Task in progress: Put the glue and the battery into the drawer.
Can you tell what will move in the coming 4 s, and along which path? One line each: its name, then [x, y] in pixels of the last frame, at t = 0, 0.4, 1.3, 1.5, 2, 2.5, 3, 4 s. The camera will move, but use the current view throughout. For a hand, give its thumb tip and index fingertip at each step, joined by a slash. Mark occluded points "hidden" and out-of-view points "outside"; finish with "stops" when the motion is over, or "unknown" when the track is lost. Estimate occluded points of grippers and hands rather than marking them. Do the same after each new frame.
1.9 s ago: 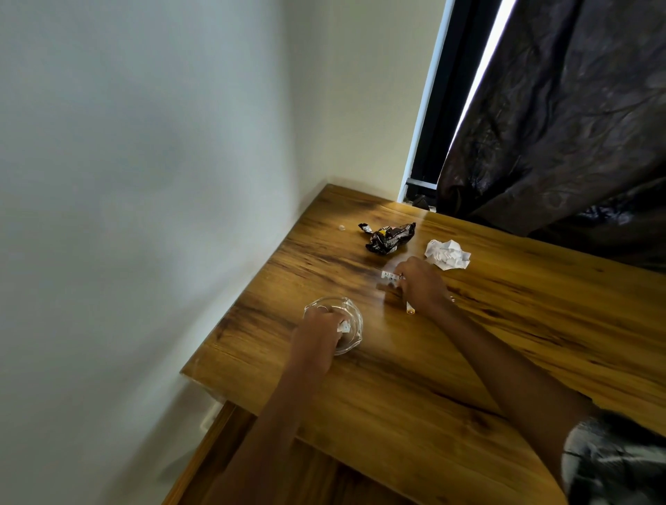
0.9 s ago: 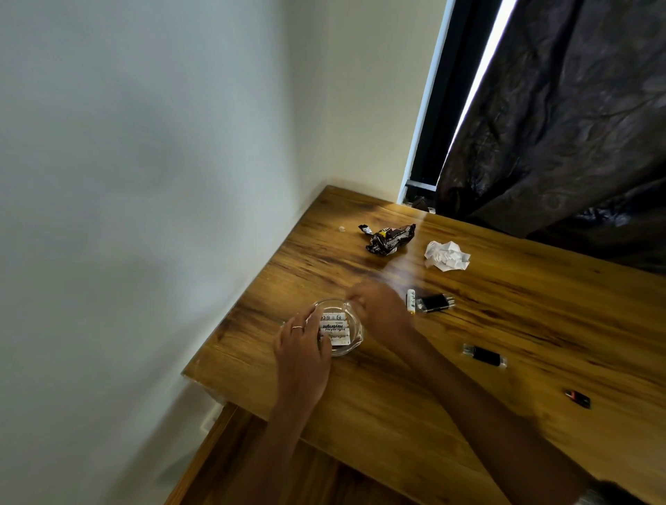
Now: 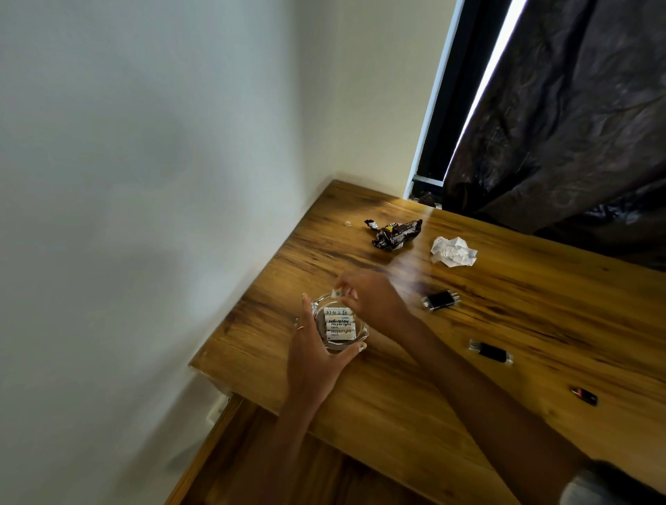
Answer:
bunch of white batteries: [340, 328] [340, 328] [384, 394] [432, 476] outside outside outside hidden
white battery: [337, 311] [337, 311] [383, 371] [430, 446] outside outside outside hidden
white battery: [340, 294] [334, 303] [387, 361] [436, 433] outside outside outside hidden
small glass bowl: [340, 324] [337, 324] [387, 386] [438, 469] outside outside outside hidden
left hand: [365, 344]/[304, 294] [366, 343]/[307, 293] [411, 431]/[349, 336] outside/[400, 402] outside outside outside [480, 411]/[486, 405]
right hand: [338, 297]/[335, 288] [339, 306]/[330, 296] [415, 371]/[407, 343] [470, 454]/[458, 411] outside outside outside [507, 355]/[501, 332]

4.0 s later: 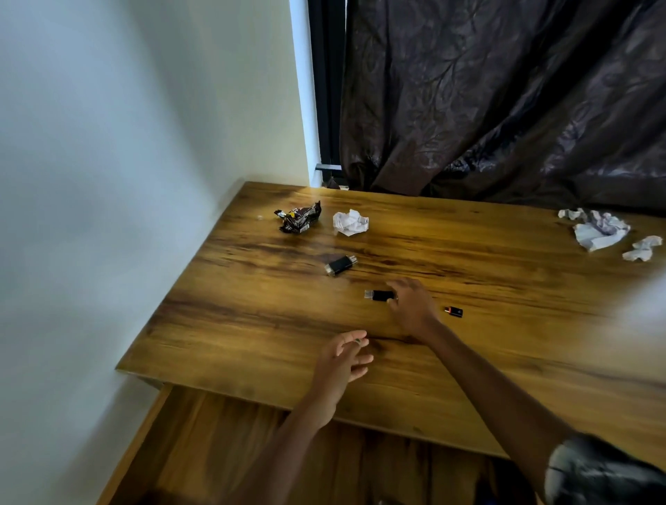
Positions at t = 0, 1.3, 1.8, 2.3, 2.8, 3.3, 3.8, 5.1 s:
black USB card reader: [382, 296] [322, 305] [349, 324] [335, 365] outside [301, 504] [294, 500] outside
black USB card reader: [340, 264] [334, 285] [362, 319] [350, 360] outside [307, 502] [305, 500] outside
small black and red USB drive: [454, 311] [454, 311] [449, 319] [444, 328] outside [318, 502] outside outside
left hand: [362, 339]/[369, 334] [329, 299]/[337, 299] [357, 310]/[366, 310] [345, 345]/[358, 341] [321, 492]/[321, 497] [305, 473]/[306, 474] [282, 489]/[292, 472] outside/[319, 461]
right hand: [392, 295]/[388, 278] [331, 291]/[330, 281] [437, 302]/[431, 286] [446, 328]/[437, 318] outside [324, 502]/[318, 489] outside/[323, 484] [360, 497]/[353, 471]

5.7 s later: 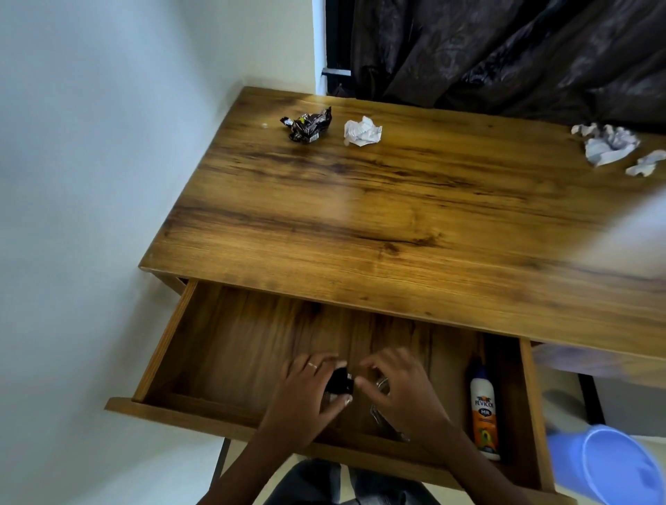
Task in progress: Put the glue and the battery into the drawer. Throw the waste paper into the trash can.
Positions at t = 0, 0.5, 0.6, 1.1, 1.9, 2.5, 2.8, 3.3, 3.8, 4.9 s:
wooden drawer: [338, 390] [338, 390] [340, 381] [349, 345] [337, 313] hidden hidden hidden hidden hidden
small crumpled paper scrap: [646, 163] [646, 163] [646, 163] [646, 163] [646, 163] [646, 163] [646, 163] [658, 169] [593, 173] [589, 154]
large crumpled white paper: [611, 146] [611, 146] [611, 146] [611, 146] [611, 146] [611, 146] [611, 146] [611, 146] [612, 145] [539, 160]
left hand: [350, 395]/[346, 358] [345, 403]/[336, 352] [346, 394]/[338, 344] [353, 337]/[348, 297] [362, 281]/[362, 273] [512, 221]/[506, 199] [587, 196]/[584, 175] [631, 177]/[625, 161] [593, 152]/[593, 157] [589, 132]/[579, 141]
right hand: [354, 376]/[355, 360] [344, 473]/[367, 363] [346, 460]/[371, 350] [354, 380]/[393, 309] [372, 317]/[384, 299] [527, 229]/[527, 211] [631, 182]/[644, 162] [647, 164]/[646, 160] [641, 129]/[646, 116] [586, 139]/[580, 121]

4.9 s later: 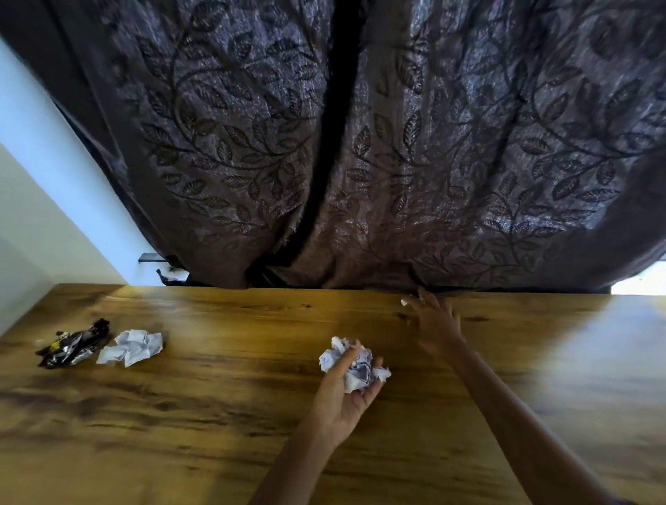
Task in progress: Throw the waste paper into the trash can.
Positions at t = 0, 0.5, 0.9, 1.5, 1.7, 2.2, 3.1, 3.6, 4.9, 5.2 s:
small crumpled paper scrap: [375, 375] [380, 383] [351, 423] [226, 445] [146, 452] outside outside outside outside outside
large crumpled white paper: [347, 362] [355, 367] [342, 389] [213, 425] [136, 437] outside outside outside outside outside
thin twisted paper scrap: [406, 302] [402, 339] [361, 397] [217, 436] [138, 446] outside outside outside outside outside
crumpled white paper ball: [131, 347] [131, 347] [131, 347] [131, 347] [131, 347] [123, 352] outside outside outside outside
crumpled black snack wrapper: [74, 345] [74, 345] [74, 345] [74, 345] [74, 345] [74, 345] [74, 345] [60, 350] outside [13, 442]
left hand: [364, 348]/[370, 348] [375, 359]/[379, 356] [371, 380]/[373, 375] [230, 415]/[229, 412] [149, 424]/[142, 416] outside outside outside outside outside
right hand: [409, 321]/[403, 294] [405, 339]/[401, 331] [364, 397]/[362, 394] [258, 407]/[245, 411] [190, 398]/[178, 399] [110, 360]/[125, 350] outside [37, 363]/[44, 341] outside [7, 442]/outside

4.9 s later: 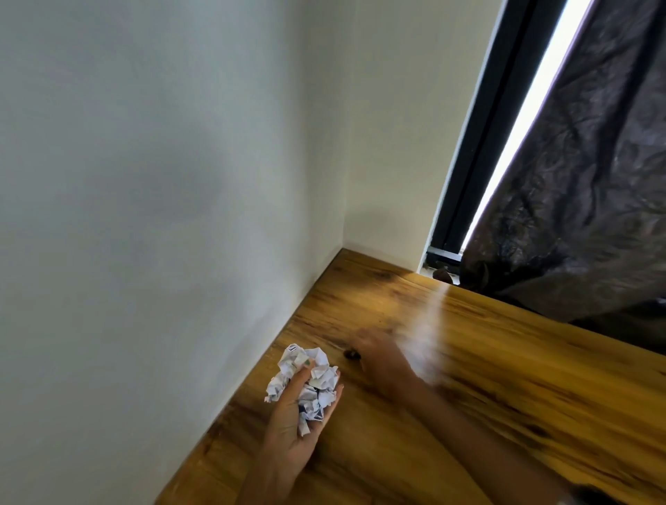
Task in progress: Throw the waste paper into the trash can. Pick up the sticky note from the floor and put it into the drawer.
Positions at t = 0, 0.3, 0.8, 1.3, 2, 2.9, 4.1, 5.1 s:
small crumpled paper scrap: [315, 404] [341, 415] outside outside hidden outside outside hidden
large crumpled white paper: [297, 387] [322, 398] [494, 486] outside hidden outside outside hidden
thin twisted paper scrap: [310, 397] [336, 408] outside outside hidden outside outside hidden
crumpled white paper ball: [308, 367] [336, 376] [512, 460] outside hidden outside outside hidden
crumpled black snack wrapper: [354, 354] [400, 406] [604, 500] hidden hidden outside outside hidden
left hand: [310, 368]/[320, 362] [340, 379]/[345, 371] [526, 472]/[521, 456] outside unknown
right hand: [352, 350]/[348, 346] [396, 404]/[382, 393] [594, 494]/[577, 476] outside unknown

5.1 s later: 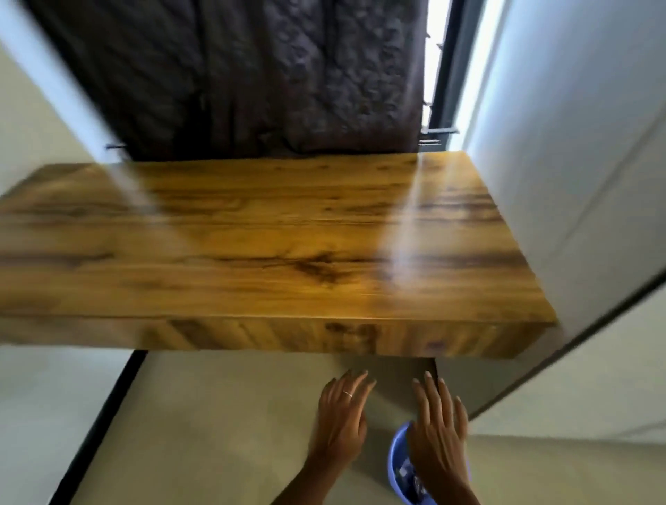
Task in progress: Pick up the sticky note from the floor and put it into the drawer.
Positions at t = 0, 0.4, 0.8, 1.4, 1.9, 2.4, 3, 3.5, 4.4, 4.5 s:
left hand: [360, 422]/[376, 387] [229, 457]/[224, 412] outside outside outside outside outside outside outside outside
right hand: [417, 430]/[420, 383] [292, 425]/[283, 386] outside outside outside outside outside outside outside outside

